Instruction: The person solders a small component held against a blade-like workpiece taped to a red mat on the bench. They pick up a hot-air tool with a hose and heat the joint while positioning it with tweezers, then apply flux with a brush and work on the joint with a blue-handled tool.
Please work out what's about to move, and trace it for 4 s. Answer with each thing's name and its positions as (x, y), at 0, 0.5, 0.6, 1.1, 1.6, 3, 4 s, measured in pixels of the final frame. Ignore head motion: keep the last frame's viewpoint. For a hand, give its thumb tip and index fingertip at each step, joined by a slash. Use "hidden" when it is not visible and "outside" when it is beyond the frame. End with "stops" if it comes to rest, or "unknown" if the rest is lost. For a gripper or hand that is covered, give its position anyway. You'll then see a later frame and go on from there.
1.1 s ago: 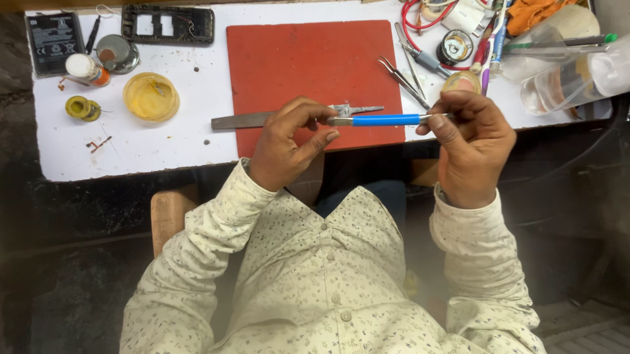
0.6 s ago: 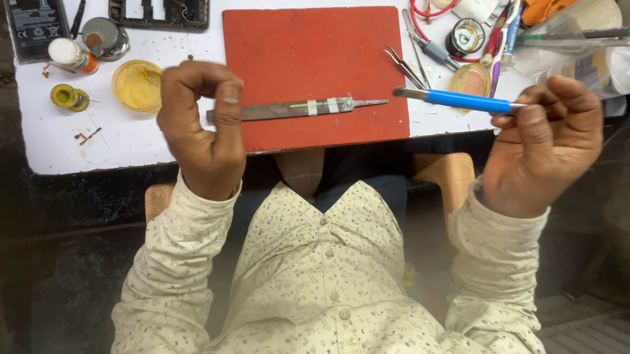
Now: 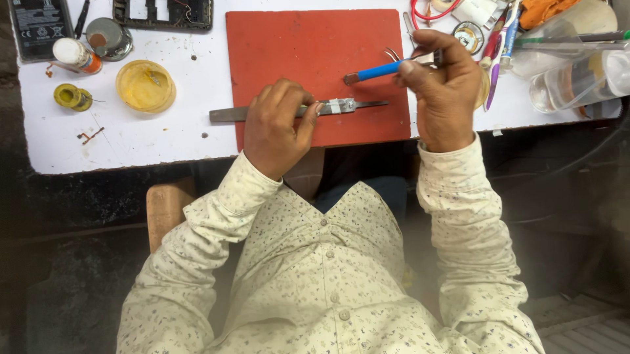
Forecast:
blue-handled scraper tool: (392, 68) (411, 102) (408, 104) (402, 110) (403, 108) (401, 113) (404, 113)
left hand: (318, 107)/(308, 107) (337, 127)/(337, 106) (337, 126)/(336, 106) (337, 125)/(335, 107) (337, 125)/(335, 110) (333, 121)/(337, 103) (333, 122)/(336, 104)
right hand: (406, 63)/(413, 45) (402, 100)/(401, 91) (397, 106)/(398, 96) (391, 112)/(392, 101) (395, 109)/(396, 99) (390, 117)/(388, 108) (394, 115)/(392, 102)

